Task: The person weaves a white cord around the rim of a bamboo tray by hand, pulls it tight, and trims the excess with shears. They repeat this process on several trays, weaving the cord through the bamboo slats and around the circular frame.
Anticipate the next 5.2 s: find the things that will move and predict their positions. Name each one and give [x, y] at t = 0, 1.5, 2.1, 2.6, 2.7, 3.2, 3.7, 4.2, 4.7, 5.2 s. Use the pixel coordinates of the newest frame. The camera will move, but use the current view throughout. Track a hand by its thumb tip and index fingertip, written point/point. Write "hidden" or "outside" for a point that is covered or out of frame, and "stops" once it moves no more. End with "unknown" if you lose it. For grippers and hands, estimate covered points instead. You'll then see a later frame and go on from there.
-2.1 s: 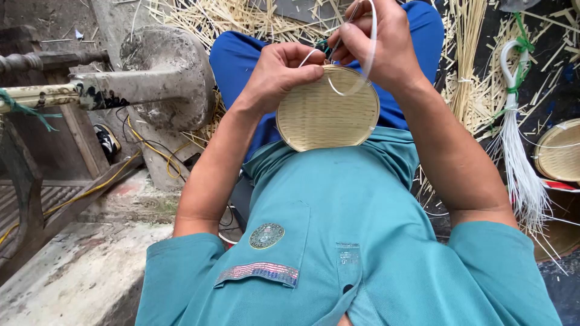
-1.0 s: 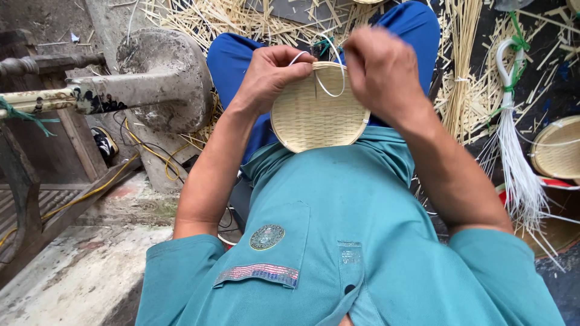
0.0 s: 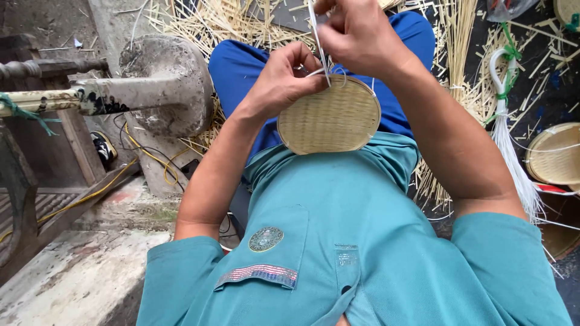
single white cord: [320, 50] [316, 71] [326, 70] [329, 76] [331, 77] [330, 78] [330, 76] [336, 76] [334, 69] [333, 67]
left hand: [328, 81]/[314, 71] [314, 76]/[318, 59] [319, 73]/[317, 68] [322, 75]/[319, 72] [322, 76]/[318, 74] [314, 84]/[306, 77] [320, 87]/[321, 76] [324, 82]/[330, 68] [316, 79]/[324, 68] [325, 78]/[320, 78]
right hand: [325, 30]/[323, 17] [326, 79]/[328, 78] [334, 78]/[345, 87] [330, 73]/[328, 69] [329, 74]/[328, 71] [328, 75]/[328, 72] [332, 74]/[333, 70] [333, 72]/[335, 70] [340, 77]/[336, 68] [332, 82]/[337, 71]

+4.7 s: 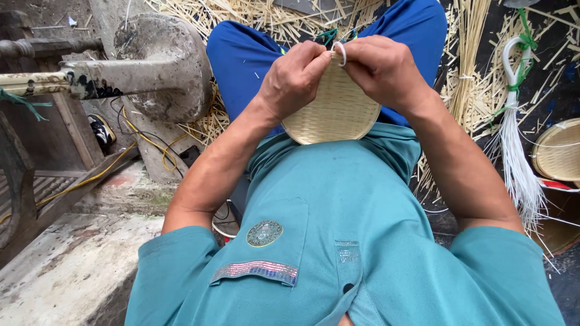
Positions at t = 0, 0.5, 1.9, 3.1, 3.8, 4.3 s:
round woven bamboo tray: [331, 101] [331, 104] [325, 112] [341, 112] [332, 96] [327, 87]
single white cord: [340, 53] [339, 51] [334, 45] [346, 47] [361, 79] [401, 114]
left hand: [320, 64]/[329, 52] [329, 64]/[324, 63] [320, 70]/[335, 56] [339, 86]/[340, 52] [338, 121]/[340, 108] [309, 101]/[312, 85]
right hand: [346, 63]/[342, 53] [337, 68]/[343, 57] [330, 71]/[338, 67] [354, 60]/[349, 58] [360, 117]/[355, 113] [484, 143]/[471, 149]

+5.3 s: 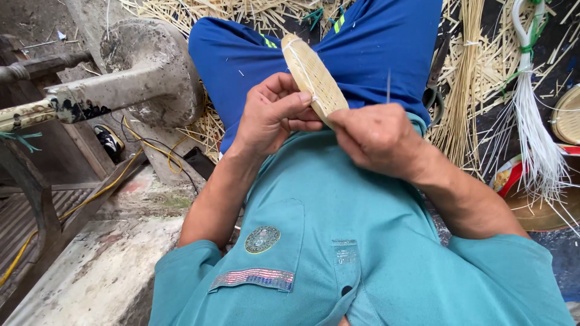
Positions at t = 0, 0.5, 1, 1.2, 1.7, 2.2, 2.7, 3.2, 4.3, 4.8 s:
round woven bamboo tray: [314, 80] [324, 74] [336, 65] [327, 84] [318, 89] [330, 101] [345, 105] outside outside outside
metal shears: [433, 101] [433, 101] [433, 101] [433, 101] [446, 108] [414, 103] [415, 108] [415, 99] hidden hidden
single white cord: [306, 80] [330, 55] [361, 24] [297, 15] [291, 23] [310, 49] [333, 35] hidden [234, 38] [245, 32]
left hand: [304, 95]/[307, 87] [307, 82]/[297, 59] [316, 65]/[313, 38] [296, 62]/[303, 38] [299, 66]/[301, 44] [323, 86]/[320, 19] [336, 91]/[343, 11] [300, 49]/[303, 41] [233, 61]/[235, 54] [248, 48]/[255, 39]
right hand: [338, 124]/[333, 116] [342, 125]/[346, 116] [435, 94]/[447, 89] [420, 113]/[429, 116] [424, 118]/[440, 121] [406, 141]/[436, 107] [415, 140]/[445, 109] [405, 126]/[437, 113] outside outside

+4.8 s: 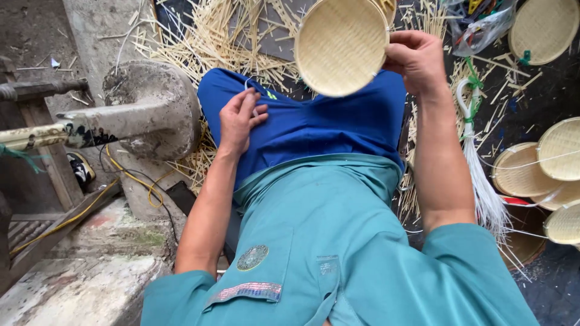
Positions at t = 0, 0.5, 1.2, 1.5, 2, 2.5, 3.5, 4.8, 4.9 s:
round woven bamboo tray: [342, 45] [343, 92] [339, 135] [342, 139] [343, 140] [346, 139] [330, 132] [338, 124] [338, 126]
single white cord: [247, 82] [267, 85] [300, 89] [318, 91] [319, 99] [324, 100] [297, 92] stops
left hand: [250, 95]/[255, 89] [293, 103]/[298, 93] [312, 109]/[318, 101] [319, 118]/[323, 111] [324, 118]/[325, 114] [330, 121]/[327, 119] [299, 111]/[300, 108] [294, 117]/[296, 104] [294, 118]/[297, 106]
right hand: [386, 46]/[384, 37] [388, 99]/[384, 75] [371, 112]/[371, 104] [340, 110]/[330, 115] [340, 113]/[335, 117] [340, 115]/[338, 119] [361, 121]/[357, 118] [388, 126]/[376, 117] [387, 127]/[375, 118]

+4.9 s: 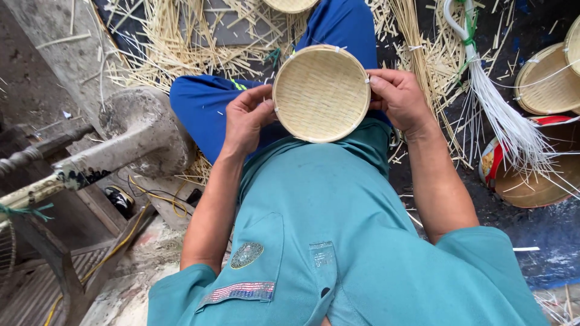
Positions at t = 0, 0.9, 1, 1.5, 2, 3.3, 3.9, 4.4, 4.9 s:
round woven bamboo tray: [321, 94] [328, 90] [328, 90] [394, 70] outside stops
bundle of white cords with green tie: [481, 81] [481, 81] [481, 81] [481, 81] [481, 81] [485, 77] [480, 90] [483, 83] [504, 89]
single white cord: [266, 78] [275, 81] [275, 80] [284, 73] [305, 71] hidden hidden hidden hidden
left hand: [271, 100]/[272, 87] [281, 105]/[280, 92] [280, 105]/[280, 92] [279, 97]/[284, 89] [292, 91]/[299, 83] [203, 101]/[179, 82] [214, 95]/[203, 84] [221, 100]/[212, 88] [232, 99]/[223, 87]
right hand: [373, 79]/[360, 72] [387, 66]/[368, 63] [385, 69]/[368, 63] [433, 71]/[423, 63] outside [439, 29]/[457, 4] [454, 14]/[456, 17] [432, 27]/[437, 23] [445, 2]/[446, 3]

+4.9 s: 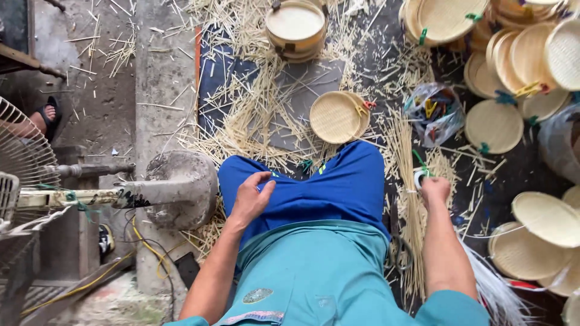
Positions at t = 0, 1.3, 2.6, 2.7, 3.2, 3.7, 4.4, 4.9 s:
bundle of white cords with green tie: [467, 254] [394, 145] [540, 260] [554, 271] [506, 238] stops
single white cord: hidden [341, 190] [250, 184] [269, 176] [339, 183] [343, 186] [276, 174] [257, 190]
left hand: [273, 183]/[268, 173] [337, 202]/[336, 204] [120, 131]/[127, 134] [161, 134]/[162, 134] [238, 145]/[238, 147] [292, 122]/[281, 96] [320, 205]/[320, 193] [316, 193]/[314, 191]
right hand: [426, 178]/[427, 179] [374, 191]/[367, 192] [558, 251]/[551, 251] [506, 232]/[501, 232] [341, 194]/[350, 182] [365, 217]/[368, 214] [335, 209]/[338, 207] [343, 186]/[336, 183]

